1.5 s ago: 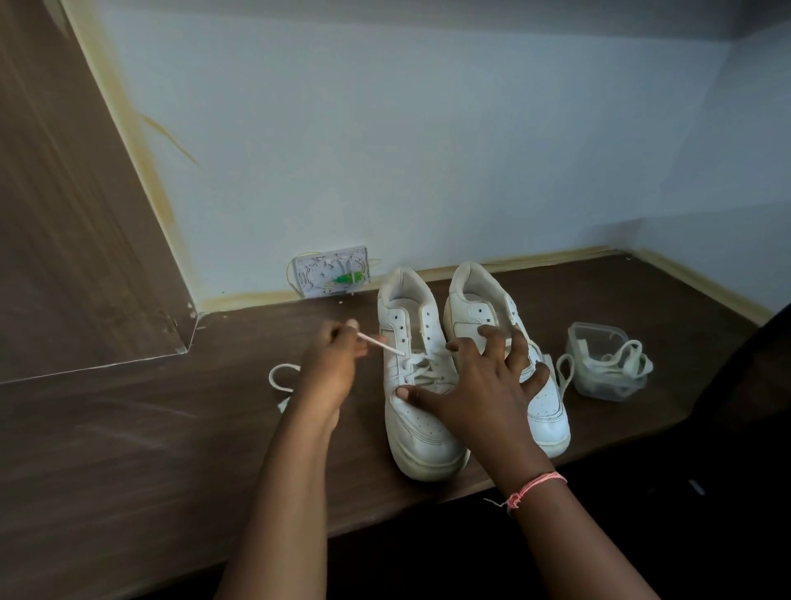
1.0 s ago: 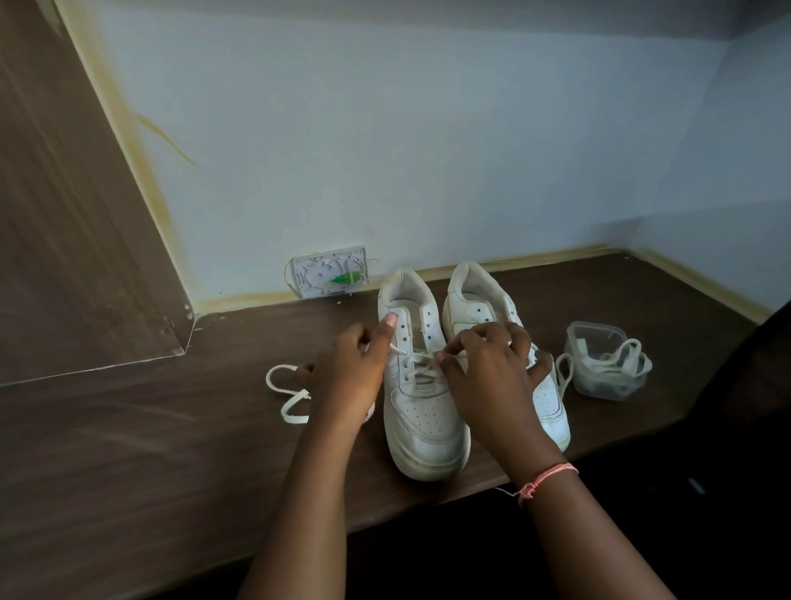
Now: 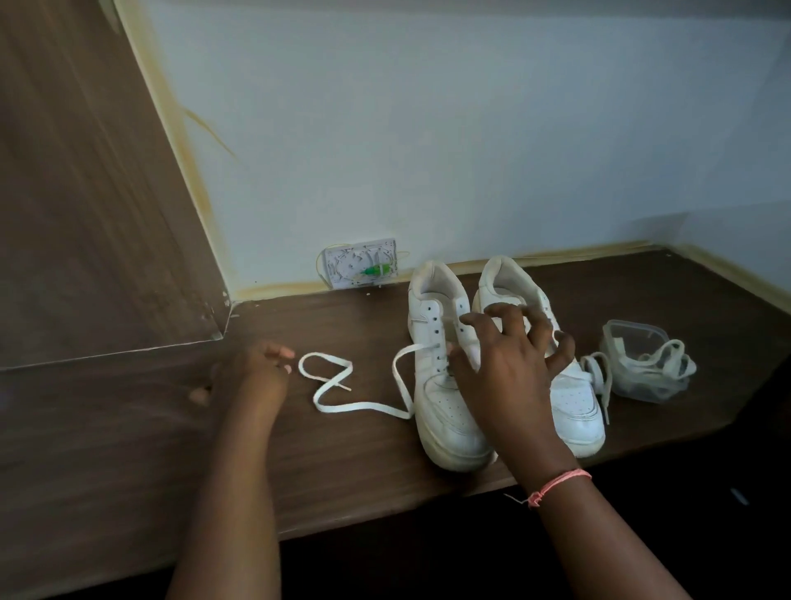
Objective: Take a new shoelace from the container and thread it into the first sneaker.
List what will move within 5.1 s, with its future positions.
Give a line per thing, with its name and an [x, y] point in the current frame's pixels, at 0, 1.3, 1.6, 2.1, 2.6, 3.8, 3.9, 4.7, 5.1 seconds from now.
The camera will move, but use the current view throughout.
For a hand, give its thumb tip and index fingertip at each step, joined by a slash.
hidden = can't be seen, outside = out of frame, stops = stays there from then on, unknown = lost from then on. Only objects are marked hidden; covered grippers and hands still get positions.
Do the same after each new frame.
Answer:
white flat shoelace: [426, 350] [442, 336] [448, 338] [456, 346] [462, 333] [459, 337] [460, 338] [513, 338] [560, 326]
left hand: [284, 368]/[292, 359] [444, 333]/[443, 331] [450, 335]/[449, 335] [448, 333]/[456, 327] [433, 319]/[442, 308] [410, 332]/[449, 300] [409, 335]/[449, 304] [530, 346]/[516, 325] [544, 326]/[550, 318]
right hand: [456, 349]/[467, 322] [455, 328]/[469, 329] [473, 323]/[469, 319] [478, 322]/[470, 315] [592, 295]/[591, 296] [559, 312]/[562, 316] [582, 314]/[586, 316] [583, 319]/[588, 357] [612, 307]/[607, 340]

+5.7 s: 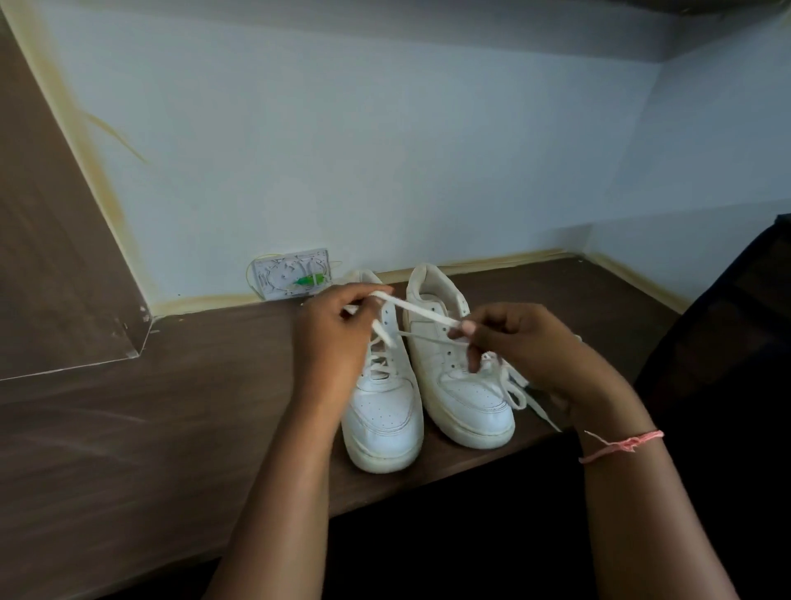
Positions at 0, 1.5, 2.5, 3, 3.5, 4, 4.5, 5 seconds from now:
white flat shoelace: [389, 334] [384, 353] [383, 353] [379, 370] [378, 367] [373, 348] [370, 351] [364, 349]
left hand: [378, 297]/[391, 285] [390, 301]/[401, 325] [382, 295]/[384, 307] [365, 351]/[364, 326] [365, 353]/[355, 329] [344, 331]/[344, 334] [313, 326]/[305, 329] [205, 322]/[195, 328]
right hand: [462, 325]/[452, 335] [379, 316]/[378, 298] [385, 304]/[384, 295] [385, 338]/[386, 337] [365, 341]/[360, 332] [355, 351]/[383, 314] [354, 384]/[413, 317] [356, 392]/[408, 322]

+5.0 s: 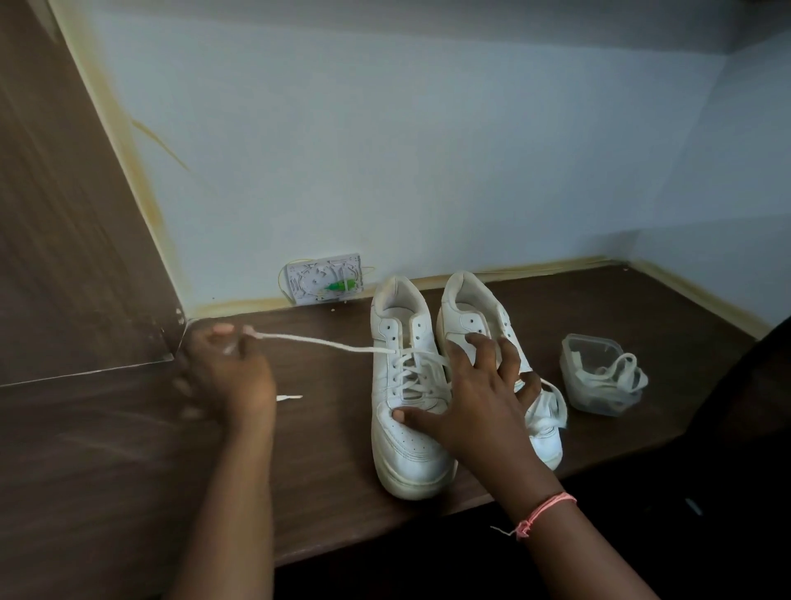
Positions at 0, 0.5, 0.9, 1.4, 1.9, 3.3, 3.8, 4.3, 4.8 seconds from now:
white flat shoelace: [398, 360] [400, 362] [404, 372] [401, 368] [390, 357] [406, 372] [413, 369] [413, 368] [422, 348]
left hand: [239, 329]/[229, 334] [323, 312]/[334, 328] [398, 333]/[383, 346] [375, 338]/[369, 356] [226, 422]/[256, 399] [404, 340]/[405, 334] [412, 340]/[415, 332] [412, 342]/[414, 335] [390, 326]/[401, 310]
right hand: [391, 408]/[446, 334] [392, 407]/[447, 336] [393, 406]/[437, 336] [395, 405]/[437, 339] [389, 404]/[433, 333] [424, 330]/[427, 357] [436, 330]/[430, 321] [439, 333]/[431, 329] [548, 307]/[556, 296]

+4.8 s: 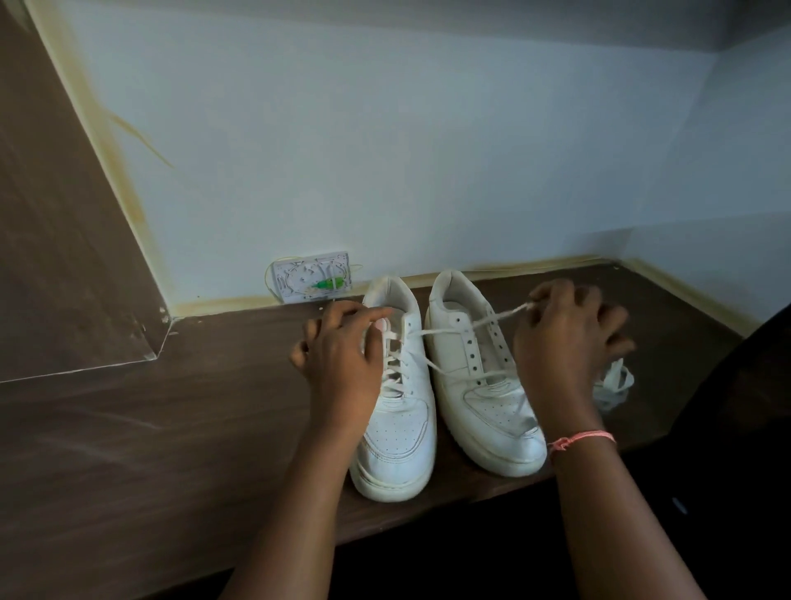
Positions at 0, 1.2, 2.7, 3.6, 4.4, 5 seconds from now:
white flat shoelace: [408, 348] [397, 355] [509, 377] [431, 364] [386, 367] [392, 368]
left hand: [375, 326]/[386, 309] [356, 327]/[390, 307] [606, 403]/[587, 390] [417, 370]/[442, 348] [375, 325]/[381, 297] [370, 347]/[394, 306]
right hand: [534, 307]/[543, 295] [435, 337]/[441, 323] [621, 360]/[584, 367] [471, 371]/[487, 372] [386, 338]/[385, 327] [409, 341]/[412, 341]

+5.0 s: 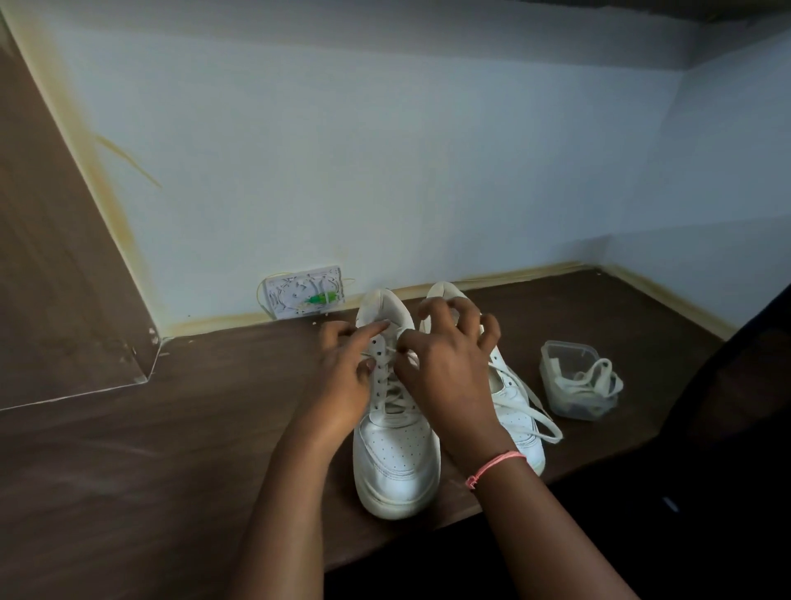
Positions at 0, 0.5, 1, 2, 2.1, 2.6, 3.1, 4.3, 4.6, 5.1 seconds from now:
white sneaker: [392, 406] [393, 403] [393, 401] [393, 402] [393, 402] [393, 402] [389, 398] [385, 399] [384, 400] [395, 431]
white flat shoelace: [391, 382] [396, 381] [393, 380] [389, 376] [389, 374] [389, 371] [381, 369] [372, 359] [372, 360] [373, 387]
left hand: [367, 362]/[390, 321] [361, 354]/[372, 328] [376, 358]/[364, 348] [367, 342]/[358, 352] [354, 340]/[351, 356] [362, 334]/[349, 349] [318, 349]/[321, 369] [287, 420]/[262, 400] [295, 412]/[277, 413] [275, 390]/[276, 377]
right hand: [406, 356]/[409, 355] [380, 343]/[378, 344] [379, 341]/[375, 334] [369, 412]/[462, 323] [371, 411]/[461, 324] [369, 412]/[439, 325] [371, 409]/[433, 328] [357, 418]/[423, 330] [363, 424]/[417, 341] [371, 439]/[429, 330]

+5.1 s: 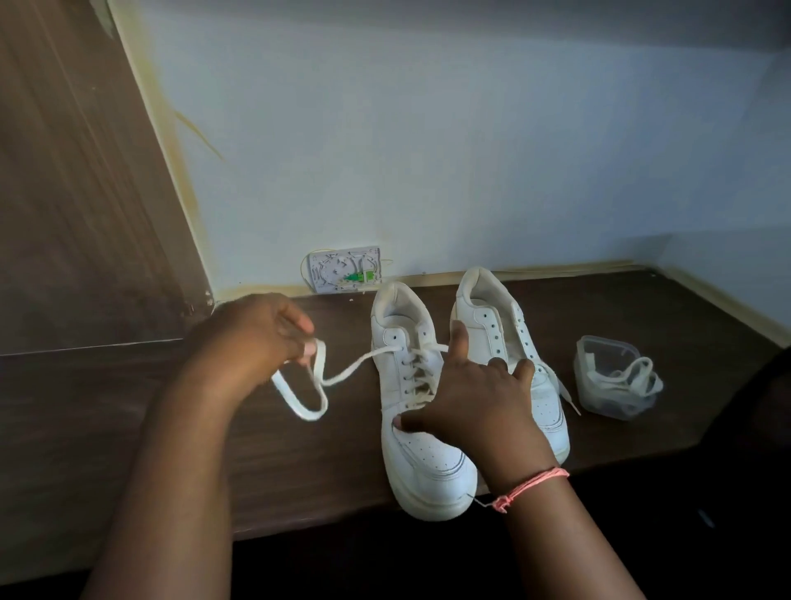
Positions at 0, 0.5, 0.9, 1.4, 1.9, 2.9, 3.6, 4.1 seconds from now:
white flat shoelace: [400, 358] [409, 370] [408, 373] [419, 381] [421, 374] [421, 373] [419, 358] [428, 351]
left hand: [310, 350]/[312, 337] [294, 363]/[306, 358] [383, 305]/[383, 307] [416, 318]/[415, 322] [417, 340]/[419, 344] [416, 327]/[423, 328] [395, 319]/[409, 319] [393, 319]/[403, 322]
right hand: [394, 405]/[460, 309] [454, 342]/[456, 320] [427, 330]/[433, 318] [415, 322]/[427, 328] [447, 339]/[430, 340] [444, 335]/[430, 325] [520, 318]/[522, 301] [552, 327]/[550, 323]

